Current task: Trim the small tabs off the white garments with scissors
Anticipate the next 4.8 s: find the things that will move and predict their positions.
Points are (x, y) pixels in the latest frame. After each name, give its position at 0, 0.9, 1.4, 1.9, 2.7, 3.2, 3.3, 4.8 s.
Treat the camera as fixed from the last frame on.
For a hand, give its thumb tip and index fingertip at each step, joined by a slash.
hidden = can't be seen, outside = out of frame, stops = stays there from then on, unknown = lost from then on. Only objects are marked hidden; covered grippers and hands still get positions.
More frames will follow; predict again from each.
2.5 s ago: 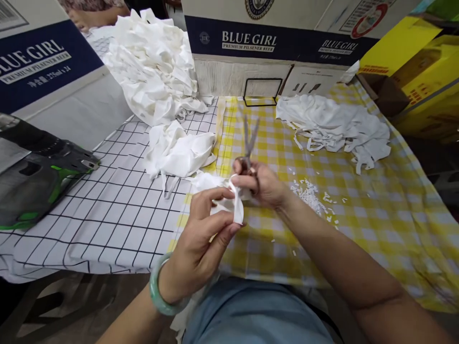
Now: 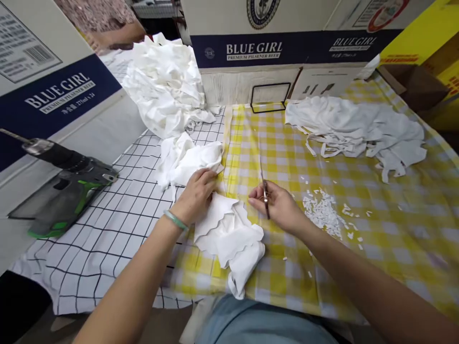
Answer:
metal scissors: (264, 186) (254, 191) (278, 234) (280, 235) (318, 237) (254, 237) (266, 223) (255, 178)
white strapped garment: (231, 239) (247, 245) (264, 221) (269, 221) (268, 225) (244, 227) (254, 220) hidden
left hand: (209, 191)/(218, 191) (250, 211)/(259, 230) (263, 219)/(274, 235) (269, 225)/(279, 237) (311, 227)/(316, 243) (238, 241)/(244, 218) (248, 219)/(261, 203) (207, 203)/(215, 203)
right hand: (246, 201)/(259, 197) (239, 219)/(244, 212) (266, 256)/(290, 250) (270, 253)/(295, 252) (307, 241)/(328, 258) (261, 247)/(259, 233) (266, 226)/(267, 216) (242, 189)/(248, 180)

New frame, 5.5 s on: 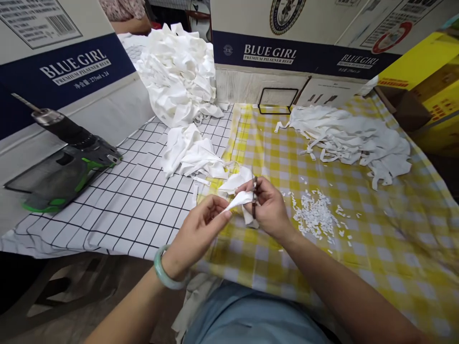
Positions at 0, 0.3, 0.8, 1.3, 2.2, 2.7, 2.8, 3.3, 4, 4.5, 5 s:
metal scissors: (254, 191) (277, 194) (295, 215) (290, 222) (308, 227) (316, 207) (291, 197) (263, 171) (258, 177) (272, 222) (274, 223)
white strapped garment: (239, 189) (250, 192) (263, 213) (253, 193) (262, 195) (254, 219) (249, 217) (240, 200) (272, 212) (273, 203) (277, 202)
left hand: (231, 208)/(232, 211) (258, 218)/(267, 226) (271, 203)/(278, 215) (281, 212)/(288, 219) (302, 213)/(310, 223) (246, 217)/(248, 219) (226, 190)/(236, 186) (241, 170)/(241, 176) (261, 214)/(271, 222) (260, 207)/(266, 223) (268, 212)/(272, 227)
right hand: (238, 204)/(244, 195) (254, 204)/(261, 201) (277, 229)/(288, 224) (279, 237)/(300, 238) (296, 237)/(317, 249) (296, 211)/(304, 211) (274, 204)/(283, 202) (249, 177)/(256, 177) (245, 197)/(246, 192) (262, 242)/(284, 236) (262, 244)/(285, 237)

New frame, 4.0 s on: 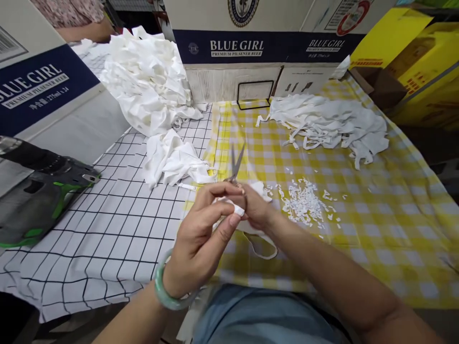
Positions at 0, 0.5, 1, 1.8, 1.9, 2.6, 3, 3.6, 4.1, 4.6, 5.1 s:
metal scissors: (234, 177) (257, 219) (259, 219) (329, 199) (339, 195) (335, 80) (321, 128) (209, 158) (252, 180) (213, 187) (235, 191)
white strapped garment: (250, 210) (254, 201) (258, 198) (264, 196) (269, 210) (286, 93) (307, 103) hidden hidden hidden hidden
white strapped garment: hidden hidden hidden hidden hidden hidden hidden (184, 164) (189, 167) (202, 206) (215, 243)
left hand: (235, 215)/(246, 222) (240, 207)/(247, 222) (248, 211)/(253, 226) (298, 208)/(292, 222) (269, 212)/(260, 220) (263, 105)/(279, 80) (225, 173)/(230, 167) (196, 191)/(197, 194) (204, 184)/(219, 179) (211, 218)/(226, 217) (204, 193)/(223, 200)
right hand: (221, 199)/(225, 193) (248, 241)/(269, 231) (249, 243)/(271, 232) (314, 201)/(323, 223) (320, 200)/(336, 210) (303, 102)/(317, 98) (303, 132)/(313, 137) (204, 170)/(208, 161) (226, 200)/(241, 191) (213, 196)/(217, 187) unknown

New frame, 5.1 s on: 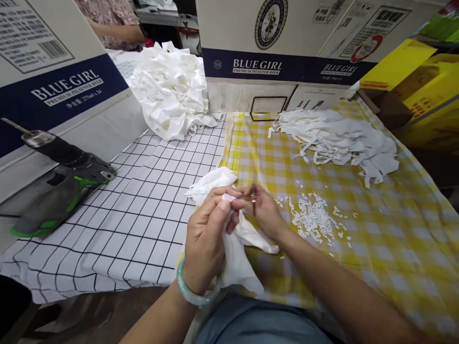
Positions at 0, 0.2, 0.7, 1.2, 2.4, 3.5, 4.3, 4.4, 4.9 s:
metal scissors: (252, 199) (263, 202) (275, 227) (282, 233) (303, 219) (282, 196) (274, 207) (280, 215) (288, 223)
white strapped garment: (239, 250) (241, 235) (220, 229) (230, 226) (246, 238) (223, 224) (219, 237) (223, 240) (237, 228)
left hand: (228, 200)/(247, 208) (238, 200)/(257, 214) (261, 215)/(269, 233) (274, 219)/(280, 238) (216, 244)/(192, 271) (260, 229)/(276, 232) (265, 214)/(277, 222) (261, 206)/(271, 218) (278, 215)/(283, 228)

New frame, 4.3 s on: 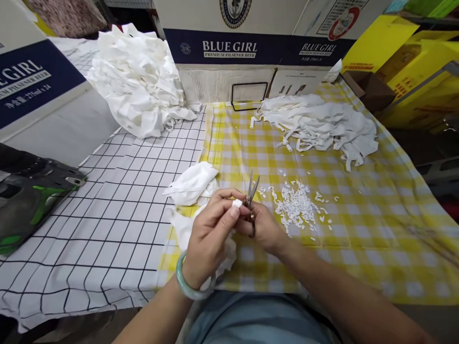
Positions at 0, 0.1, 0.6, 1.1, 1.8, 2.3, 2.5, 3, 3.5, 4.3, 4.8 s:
metal scissors: (250, 201) (256, 209) (266, 215) (268, 217) (312, 219) (241, 219) (295, 102) (226, 168) (248, 137) (235, 159) (245, 149)
white strapped garment: (194, 237) (195, 241) (198, 234) (198, 234) (207, 229) (223, 237) (251, 127) (266, 113) stops
white strapped garment: (192, 183) (192, 183) (192, 183) (192, 183) (192, 183) (192, 183) (192, 183) (201, 182) (197, 175) (207, 186) (217, 186)
left hand: (235, 210)/(248, 217) (233, 202)/(244, 213) (253, 209)/(258, 222) (259, 207)/(264, 220) (284, 218)/(280, 230) (222, 222)/(228, 220) (254, 131)/(253, 111) (187, 194)/(189, 196) (143, 184)/(150, 181) (228, 198)/(220, 187) (215, 201)/(212, 201)
right hand: (228, 220)/(235, 216) (235, 223)/(242, 220) (254, 238)/(277, 230) (257, 235)/(281, 231) (300, 226)/(306, 239) (238, 219)/(238, 215) (273, 123)/(284, 119) (222, 182)/(224, 169) (238, 151)/(246, 144) (223, 181)/(232, 173) (228, 165)/(239, 162)

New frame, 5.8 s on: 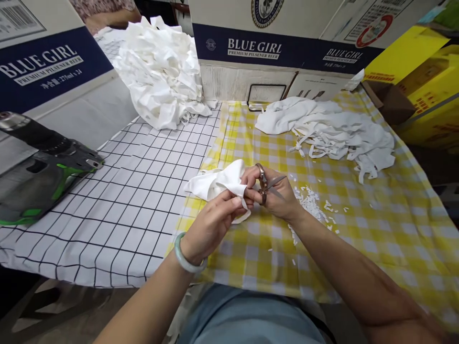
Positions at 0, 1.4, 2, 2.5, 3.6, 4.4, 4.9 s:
metal scissors: (266, 187) (268, 219) (268, 218) (275, 221) (245, 179) (243, 172) (230, 169)
white strapped garment: (221, 185) (236, 185) (239, 185) (245, 186) (239, 219) (226, 209) (225, 222)
left hand: (241, 200)/(248, 200) (255, 208)/(264, 216) (260, 209)/(267, 217) (270, 211)/(276, 221) (209, 180)/(217, 175) (163, 181)/(157, 184) (64, 283)/(78, 269)
right hand: (244, 190)/(253, 189) (253, 238)/(276, 233) (254, 235)/(278, 234) (262, 234)/(286, 240) (239, 191)/(247, 187) (235, 186)/(239, 180) (215, 193)/(218, 186)

